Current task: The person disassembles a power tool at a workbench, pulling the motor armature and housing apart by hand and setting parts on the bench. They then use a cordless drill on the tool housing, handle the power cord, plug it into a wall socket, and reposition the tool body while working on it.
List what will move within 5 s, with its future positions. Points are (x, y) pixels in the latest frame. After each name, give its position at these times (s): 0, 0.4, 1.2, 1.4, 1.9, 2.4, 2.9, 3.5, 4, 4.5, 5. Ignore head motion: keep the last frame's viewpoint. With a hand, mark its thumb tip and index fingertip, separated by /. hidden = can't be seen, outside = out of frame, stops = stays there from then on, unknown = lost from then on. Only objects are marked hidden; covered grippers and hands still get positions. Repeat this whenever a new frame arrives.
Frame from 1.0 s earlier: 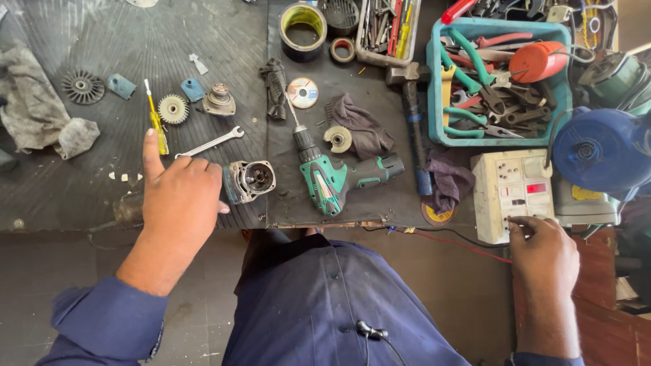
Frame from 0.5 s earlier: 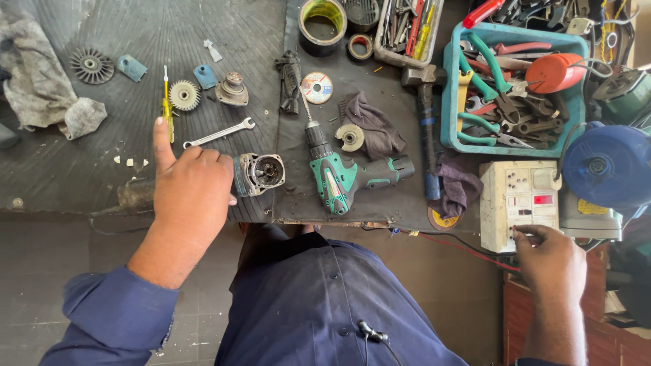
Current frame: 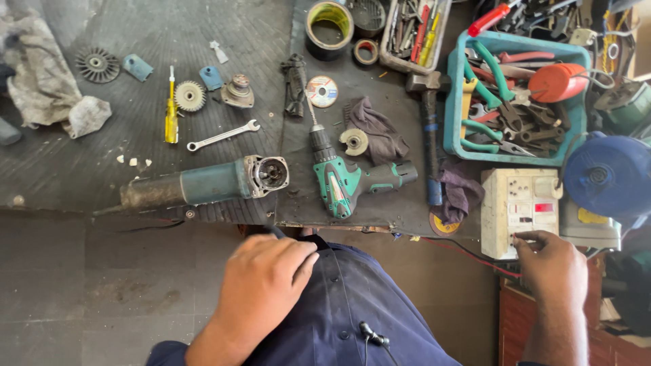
red test lead wire: (473, 255) (471, 255) (475, 255) (491, 269) (243, 335) (281, 319) (285, 286) (317, 248) (337, 249) (332, 217) hidden
left hand: (311, 253)/(306, 240) (255, 214)/(244, 189) (230, 190)/(220, 180) (231, 192)/(226, 170) (276, 320)/(294, 288) (157, 317)/(162, 306) (234, 306)/(274, 289) (310, 227)/(310, 229) (327, 204)/(326, 204) (287, 230)/(283, 225) (118, 212)/(103, 180)
right hand: (516, 243)/(523, 238) (514, 240)/(524, 236) (515, 241)/(525, 237) (522, 257)/(533, 256) (243, 350)/(250, 339) (460, 317)/(475, 333) (329, 318)/(343, 311) (360, 210)/(350, 172) (364, 197)/(356, 171) (364, 207)/(356, 174) (319, 219)/(317, 199)

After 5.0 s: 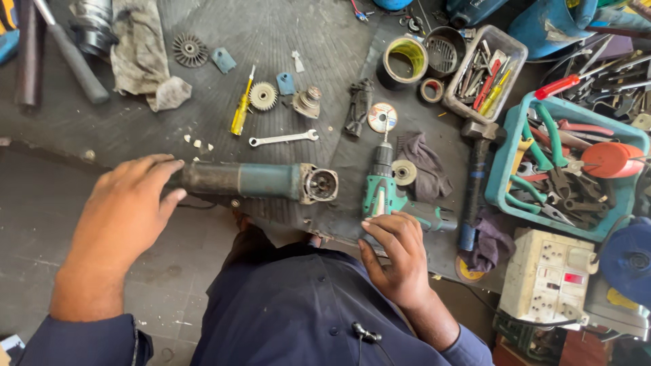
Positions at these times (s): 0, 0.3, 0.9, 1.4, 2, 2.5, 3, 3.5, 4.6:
green cordless drill: (384, 199) (384, 199) (384, 199) (384, 199) (384, 199) (386, 212) (397, 227) (389, 230) (394, 236)
teal angle grinder body: (259, 181) (262, 183) (254, 185) (250, 183) (246, 178) (233, 176) stops
left hand: (184, 193)/(179, 161) (184, 192)/(180, 160) (180, 192)/(192, 147) (176, 187)/(194, 141) (178, 182)/(196, 137) (289, 217)/(299, 142) (298, 207)/(298, 136) (297, 205)/(298, 137) (287, 205)/(290, 197)
right hand: (361, 242)/(365, 224) (293, 223)/(295, 198) (266, 210)/(274, 165) (272, 211)/(301, 153) (337, 226)/(369, 160) (390, 246)/(412, 180) (400, 243)/(381, 231) (390, 241)/(370, 237) (401, 248)/(377, 239)

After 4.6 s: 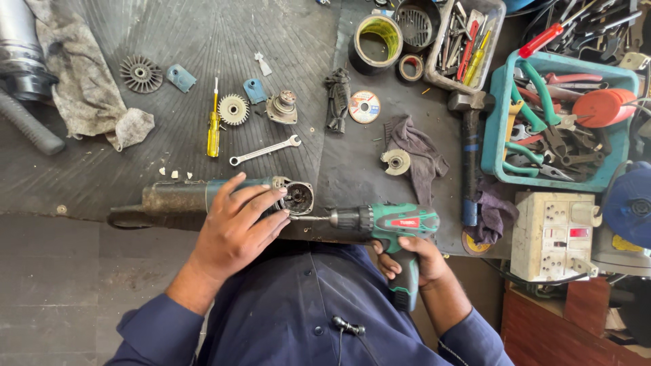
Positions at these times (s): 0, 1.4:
green cordless drill: (399, 227) (392, 191)
left hand: (284, 221)/(285, 214) (274, 166)/(265, 162)
right hand: (408, 239)/(381, 232) (394, 201)/(375, 206)

